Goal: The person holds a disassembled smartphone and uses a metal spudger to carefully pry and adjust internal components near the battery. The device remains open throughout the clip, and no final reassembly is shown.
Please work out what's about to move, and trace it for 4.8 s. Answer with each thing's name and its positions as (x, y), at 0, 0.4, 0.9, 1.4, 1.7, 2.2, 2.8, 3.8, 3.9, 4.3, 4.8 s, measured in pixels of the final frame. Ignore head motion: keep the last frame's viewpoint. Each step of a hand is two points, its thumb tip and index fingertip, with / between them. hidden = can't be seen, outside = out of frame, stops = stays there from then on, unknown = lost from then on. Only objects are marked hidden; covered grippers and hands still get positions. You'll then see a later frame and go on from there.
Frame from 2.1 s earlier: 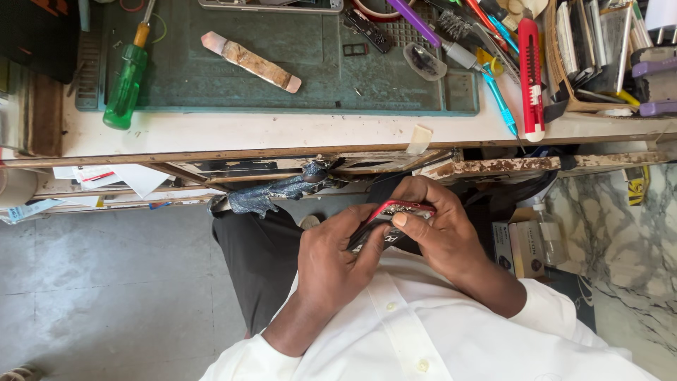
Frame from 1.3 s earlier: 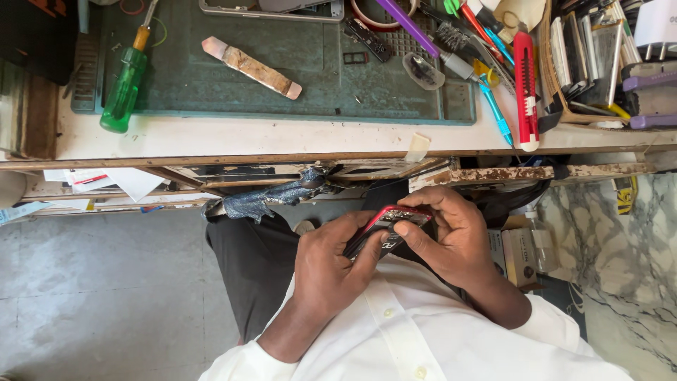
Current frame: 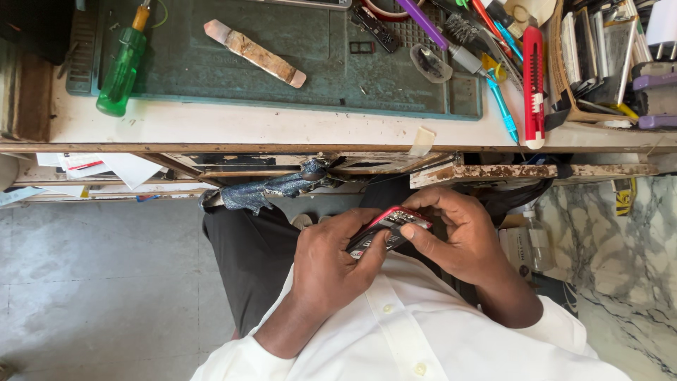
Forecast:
opened red smartphone: (387, 230) (387, 233) (389, 240) (384, 233) (382, 233) (371, 230) (366, 229) (377, 192) (376, 196) (376, 213) (382, 232)
left hand: (385, 237)/(380, 216) (391, 235)/(381, 222) (393, 240)/(383, 233) (382, 233)/(374, 229) (379, 232)/(368, 230) (371, 214)/(364, 210) (368, 213)/(359, 217) (310, 197)/(328, 176) (322, 200)/(328, 175) (334, 201)/(335, 179) (362, 220)/(363, 201)
right hand: (407, 230)/(405, 210) (406, 233)/(408, 219) (398, 241)/(406, 230) (396, 235)/(394, 218) (390, 236)/(388, 222) (394, 218)/(383, 196) (391, 220)/(380, 199) (430, 188)/(431, 145) (429, 191)/(430, 149) (416, 213)/(412, 179) (390, 224)/(386, 205)

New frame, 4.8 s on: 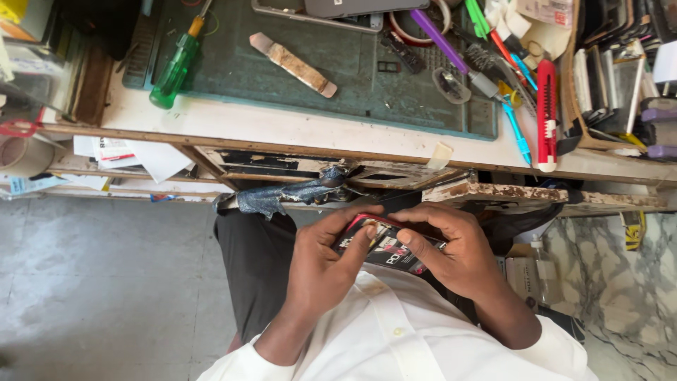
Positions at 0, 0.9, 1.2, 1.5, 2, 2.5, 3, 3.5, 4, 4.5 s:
left hand: (373, 229)/(375, 211) (386, 236)/(391, 214) (390, 237)/(393, 218) (386, 233)/(388, 217) (384, 233)/(387, 215) (389, 243)/(377, 240) (394, 241)/(379, 241) (392, 239)/(385, 239) (395, 241)/(386, 239) (393, 237)/(389, 234)
right hand: (400, 237)/(397, 218) (407, 236)/(405, 233) (406, 236)/(408, 237) (404, 237)/(404, 237) (405, 239)/(399, 231) (404, 243)/(400, 234) (405, 242)/(401, 232) (403, 243)/(400, 231) (406, 240)/(407, 232) (408, 233)/(407, 230)

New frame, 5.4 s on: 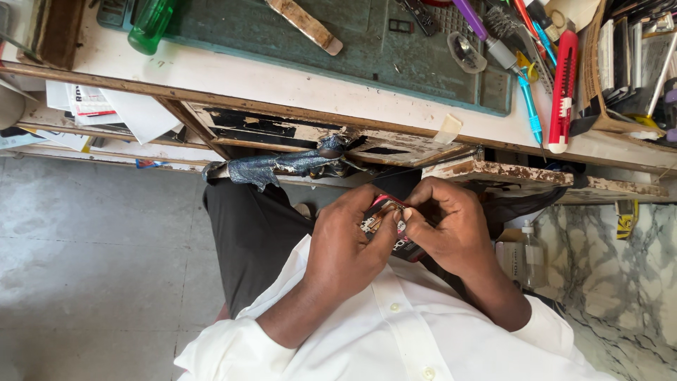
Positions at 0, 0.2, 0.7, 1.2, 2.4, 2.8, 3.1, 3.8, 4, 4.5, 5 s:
opened red smartphone: (391, 225) (392, 226) (392, 226) (392, 227) (392, 230) (383, 218) (382, 212) (384, 207) (382, 210) (378, 214) (370, 218)
left hand: (394, 214)/(380, 216) (396, 215)/(382, 216) (390, 211)/(379, 216) (391, 212)/(381, 215) (391, 217)/(378, 217) (370, 192)/(368, 195) (354, 183)/(360, 173) (333, 178)/(353, 173) (333, 178)/(352, 175) (330, 176)/(348, 177) (323, 178)/(339, 181)
right hand: (407, 215)/(410, 216) (408, 216)/(415, 216) (406, 214)/(408, 209) (405, 213)/(407, 209) (407, 219)/(412, 219) (403, 216)/(390, 200) (408, 210)/(394, 194) (412, 204)/(400, 187) (409, 209)/(397, 193) (406, 215)/(396, 196) (397, 218)/(386, 202)

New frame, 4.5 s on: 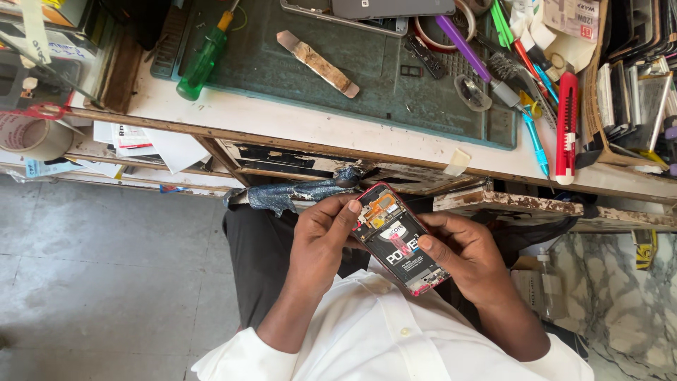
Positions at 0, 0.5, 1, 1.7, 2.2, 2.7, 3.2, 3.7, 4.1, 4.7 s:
opened red smartphone: (399, 239) (391, 243) (383, 247) (376, 251) (378, 247) (387, 235) (385, 238) (380, 240) (371, 244) (375, 244)
left hand: (355, 203)/(372, 203) (349, 204)/(363, 207) (353, 205)/(361, 203) (347, 200)/(355, 210) (336, 196)/(352, 209) (335, 213)/(356, 184) (384, 256)/(348, 176) (380, 238)/(341, 173) (376, 246)/(331, 173) (395, 264)/(343, 179)
right hand: (426, 241)/(416, 222) (417, 244)/(407, 227) (408, 252)/(400, 232) (399, 255)/(392, 236) (404, 247)/(393, 225) (422, 231)/(407, 209) (403, 234)/(382, 216) (393, 238)/(369, 218) (379, 238)/(355, 220) (379, 240)/(356, 219)

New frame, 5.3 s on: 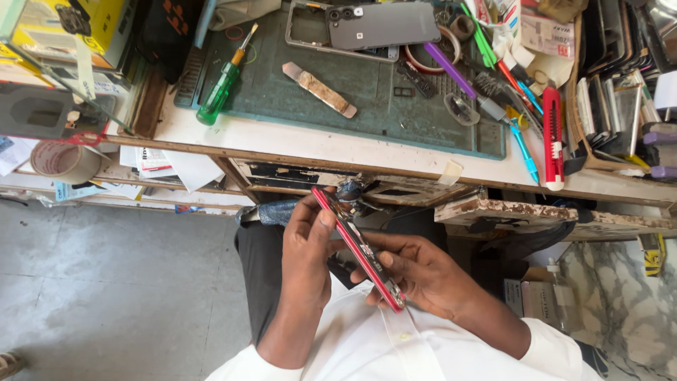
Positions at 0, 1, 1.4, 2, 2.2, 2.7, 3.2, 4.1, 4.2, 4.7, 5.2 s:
opened red smartphone: (360, 249) (363, 243) (375, 243) (374, 212) (368, 191) (376, 189) (377, 194) stops
metal tweezers: hidden hidden hidden (605, 126) (540, 135) (436, 130) (443, 160) (428, 185) (426, 185) hidden hidden
left hand: (329, 214)/(331, 194) (322, 224)/(338, 217) (337, 225)/(352, 215) (340, 196)/(351, 181) (338, 191)/(342, 171) (330, 175)/(355, 170) (332, 173)/(356, 169) (337, 176)/(361, 175) (336, 176)/(361, 174) (338, 175)/(361, 174) (337, 173)/(359, 167)
right hand: (387, 255)/(355, 240) (530, 156)/(536, 137) (537, 122)/(533, 102) (584, 112)/(608, 110) (542, 145)/(543, 141) (439, 148)/(431, 110) (431, 165)/(419, 136) (428, 189)/(407, 167) (426, 191)/(405, 167) (418, 193)/(395, 166) (423, 187)/(397, 164)

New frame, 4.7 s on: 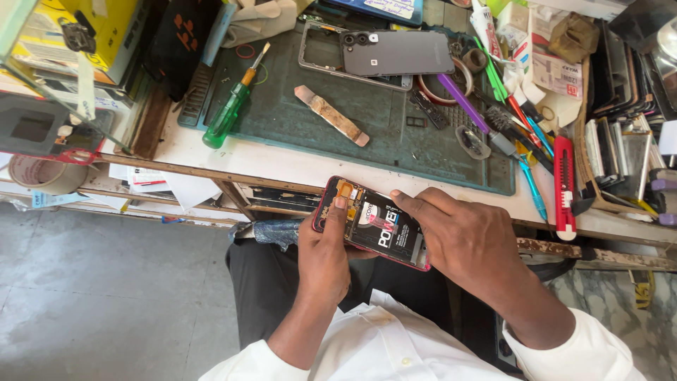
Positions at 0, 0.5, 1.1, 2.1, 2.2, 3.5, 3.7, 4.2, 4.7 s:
opened red smartphone: (373, 223) (373, 220) (372, 221) (371, 216) (374, 222) (403, 239) (435, 241) (414, 256) (408, 256)
metal tweezers: hidden hidden hidden (411, 189) (405, 187) (451, 226) (488, 240) (462, 257) (452, 255)
left hand: (338, 199)/(361, 198) (337, 196)/(359, 190) (340, 196)/(360, 192) (335, 191)/(349, 187) (338, 195)/(349, 186) (402, 202)/(395, 200) outside outside unknown
right hand: (419, 221)/(397, 193) (424, 215)/(399, 191) (410, 219)/(391, 190) (405, 201)/(394, 176) (391, 197)/(394, 172) (416, 242)/(409, 232) (447, 249)/(437, 236) (427, 267)/(423, 262) (421, 262)/(415, 255)

